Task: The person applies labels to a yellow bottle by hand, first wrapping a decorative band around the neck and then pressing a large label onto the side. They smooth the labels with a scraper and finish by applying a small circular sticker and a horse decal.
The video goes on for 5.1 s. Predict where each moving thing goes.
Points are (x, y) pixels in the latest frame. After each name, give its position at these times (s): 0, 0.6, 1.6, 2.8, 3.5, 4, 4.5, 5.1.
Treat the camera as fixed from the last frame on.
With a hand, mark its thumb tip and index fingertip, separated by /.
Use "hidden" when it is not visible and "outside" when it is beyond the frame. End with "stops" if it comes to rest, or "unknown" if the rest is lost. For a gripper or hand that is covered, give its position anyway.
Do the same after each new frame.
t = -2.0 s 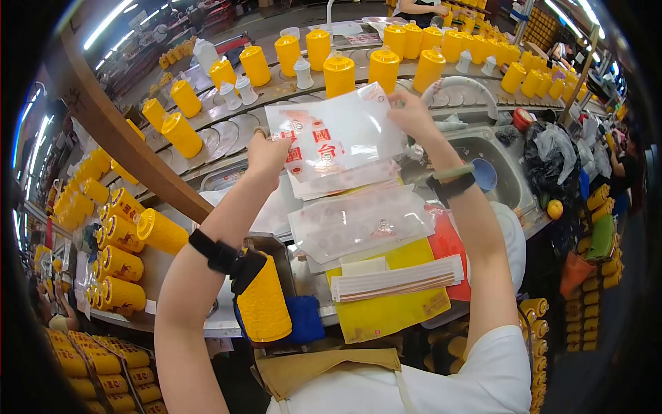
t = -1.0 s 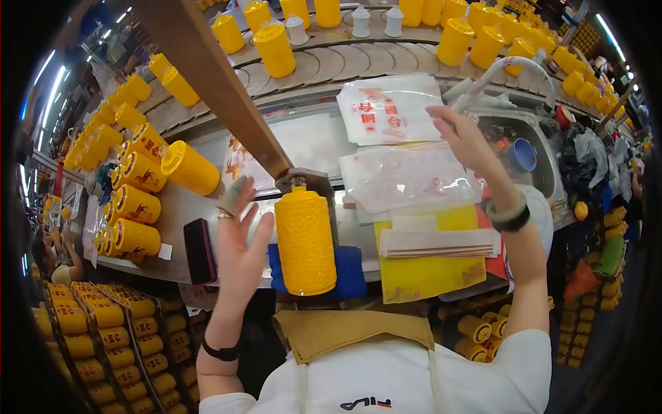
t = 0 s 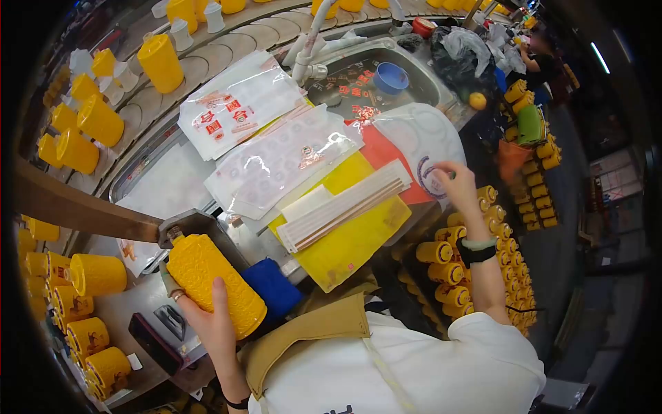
yellow embossed bottle: (215, 285) (216, 286) (216, 284) (210, 282) (212, 277) (209, 286) (204, 287) (181, 297)
purple decorative band decal: (425, 174) (428, 171) (236, 195) (197, 242) (205, 210) (210, 218) (198, 237) (194, 240)
small dark green scraper: (451, 175) (440, 188) (243, 186) (189, 211) (199, 194) (207, 198) (203, 220) (205, 224)
left hand: (213, 280)/(178, 269) (212, 282)/(180, 271) (218, 287)/(178, 265) (210, 287)/(167, 260) (223, 284)/(159, 267) (172, 273)/(162, 257) (146, 281)/(146, 261) (131, 298)/(122, 261)
right hand: (436, 171)/(438, 167) (425, 180)/(423, 174) (217, 202)/(222, 193) (184, 236)/(172, 238) (197, 218)/(184, 213) (201, 223)/(191, 218) (197, 236)/(185, 242) (194, 239)/(181, 245)

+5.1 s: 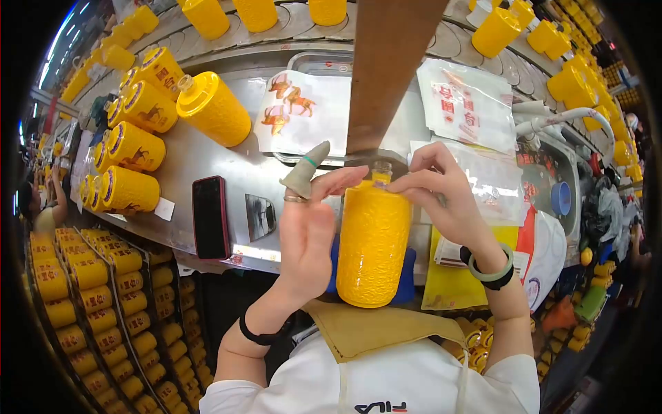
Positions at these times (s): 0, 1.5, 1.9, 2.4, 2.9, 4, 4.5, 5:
yellow embossed bottle: (373, 243) (393, 258) (394, 242) (381, 237) (384, 233) (390, 233) (378, 234) (382, 232)
small dark green scraper: (441, 198) (455, 221) (448, 225) (440, 230) (432, 234) hidden (453, 178) (435, 225)
left hand: (324, 202)/(326, 146) (388, 212)/(367, 158) (407, 255)/(375, 194) (402, 253)/(382, 216) (405, 244)/(372, 185) (407, 248)/(376, 181) (388, 244)/(365, 187) (401, 246)/(375, 185)
right hand: (409, 195)/(395, 189) (418, 220)/(408, 203) (539, 168)/(540, 164) (536, 166)/(540, 161) (401, 220)/(407, 187) (413, 187)/(404, 163) (437, 170)/(434, 153) (402, 212)/(401, 189)

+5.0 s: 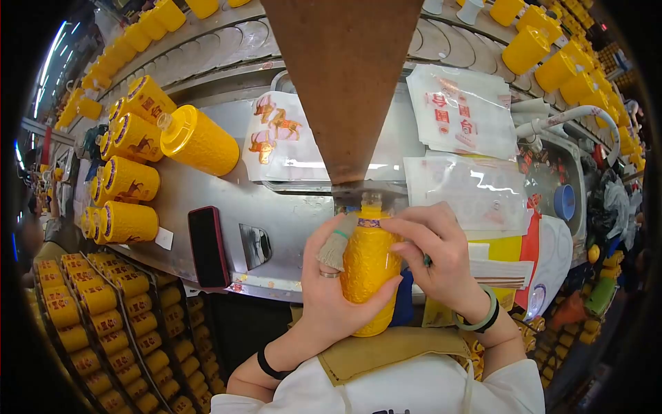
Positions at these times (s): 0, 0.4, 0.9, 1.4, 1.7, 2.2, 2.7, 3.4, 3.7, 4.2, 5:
yellow embossed bottle: (370, 269) (372, 270) (375, 272) (370, 272) (369, 273) (375, 275) (371, 276) (379, 282) (375, 279) (364, 272) (369, 269)
purple decorative band decal: (369, 223) (372, 224) (374, 223) (375, 222) (373, 221) (373, 217) (354, 205) (367, 216) (370, 215) (364, 222) (371, 223)
small dark green scraper: (426, 259) (428, 259) (434, 256) (443, 223) (427, 209) (504, 230) (513, 248) (525, 271) (529, 280) (416, 257) (423, 256)
left hand: (392, 279)/(360, 224) (391, 278)/(362, 226) (398, 286)/(368, 225) (376, 280)/(353, 221) (377, 279)/(354, 220) (383, 280)/(357, 223) (366, 269)/(345, 217) (375, 278)/(354, 224) (379, 279)/(352, 222) (377, 280)/(344, 217) (384, 282)/(350, 218)
right hand: (392, 246)/(389, 224) (393, 246)/(391, 224) (401, 243)/(397, 225) (415, 213)/(409, 207) (398, 214)/(395, 211) (479, 210)/(474, 210) (549, 330)/(545, 331) (562, 315)/(569, 310) (521, 259)/(521, 248) (384, 240)/(379, 222) (393, 236)/(387, 220)

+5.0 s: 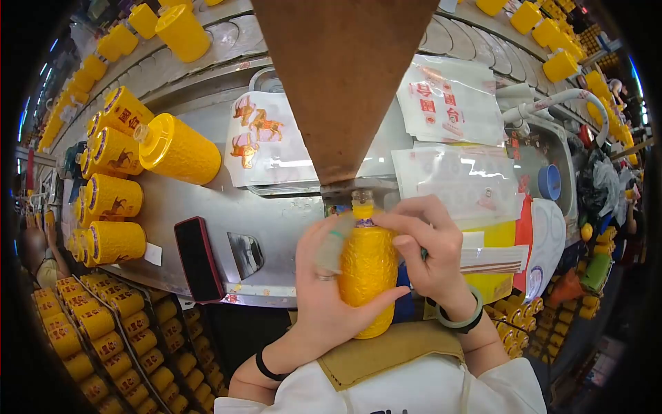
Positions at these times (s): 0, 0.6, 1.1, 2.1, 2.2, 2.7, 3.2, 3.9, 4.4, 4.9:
small dark green scraper: (423, 253) (428, 252) (444, 248) (440, 248) (449, 248) (462, 246) (432, 261) (432, 258) (429, 255) (426, 262)
left hand: (384, 282)/(344, 220) (383, 277)/(348, 221) (376, 283)/(337, 218) (377, 281)/(344, 218) (368, 286)/(336, 215) (374, 281)/(333, 217) (379, 277)/(349, 225) (378, 279)/(347, 226) (373, 275)/(333, 216) (372, 276)/(341, 227)
right hand: (390, 235)/(383, 218) (394, 231)/(386, 217) (412, 226)/(404, 215) (406, 232)/(399, 219) (415, 230)/(407, 217) (429, 226)/(419, 210) (399, 247)/(388, 221) (398, 245)/(388, 215) (403, 244)/(397, 222) (396, 251)/(388, 220)

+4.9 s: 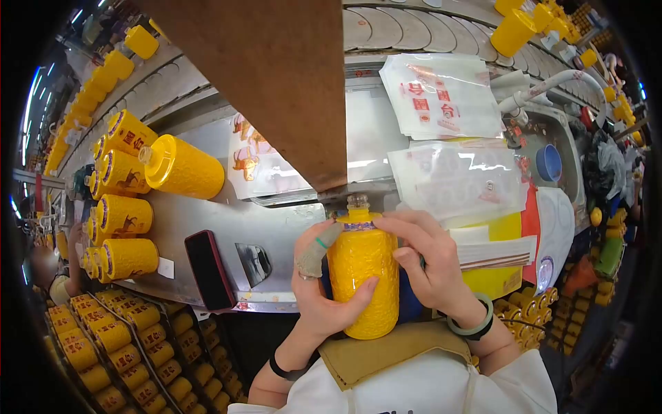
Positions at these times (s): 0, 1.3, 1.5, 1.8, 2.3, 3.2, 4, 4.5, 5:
yellow embossed bottle: (364, 273) (365, 287) (368, 291) (373, 291) (368, 283) (368, 281) stops
left hand: (371, 277)/(337, 231) (346, 266)/(344, 228) (312, 268)/(321, 218) (282, 239)/(334, 208) (298, 232)/(332, 208) (308, 229)/(336, 209) (328, 236)/(340, 203) (376, 290)/(328, 226) (379, 278)/(348, 233)
right hand: (392, 251)/(382, 221) (392, 257)/(382, 227) (391, 260)/(381, 228) (395, 258)/(390, 221) (375, 315)/(401, 260) (378, 316)/(399, 259) (374, 320)/(403, 255) (383, 332)/(400, 250) (377, 269)/(378, 219)

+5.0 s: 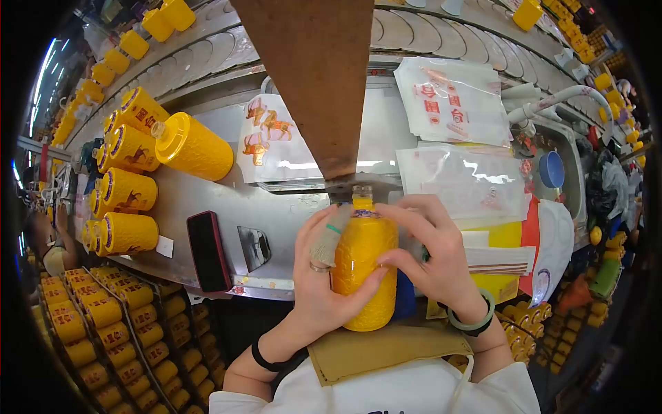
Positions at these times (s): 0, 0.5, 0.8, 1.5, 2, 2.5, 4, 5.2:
purple decorative band decal: (364, 213) (355, 215) (352, 215) (361, 216) (382, 214) (359, 213) hidden (374, 215)
small dark green scraper: (425, 254) (425, 253) (425, 253) (425, 253) (426, 253) (406, 311) (416, 255) (430, 279)
left hand: (379, 269)/(353, 219) (377, 266)/(337, 209) (376, 269)/(337, 209) (374, 282)/(339, 215) (360, 262)/(360, 219) (330, 236)/(329, 199) (357, 255)/(351, 216) (352, 254)/(346, 215)
right hand: (378, 258)/(383, 209) (372, 252)/(370, 213) (371, 253)/(368, 213) (381, 250)/(387, 217) (416, 254)/(410, 223) (382, 309)/(399, 256) (373, 272)/(373, 213) (396, 281)/(401, 235)

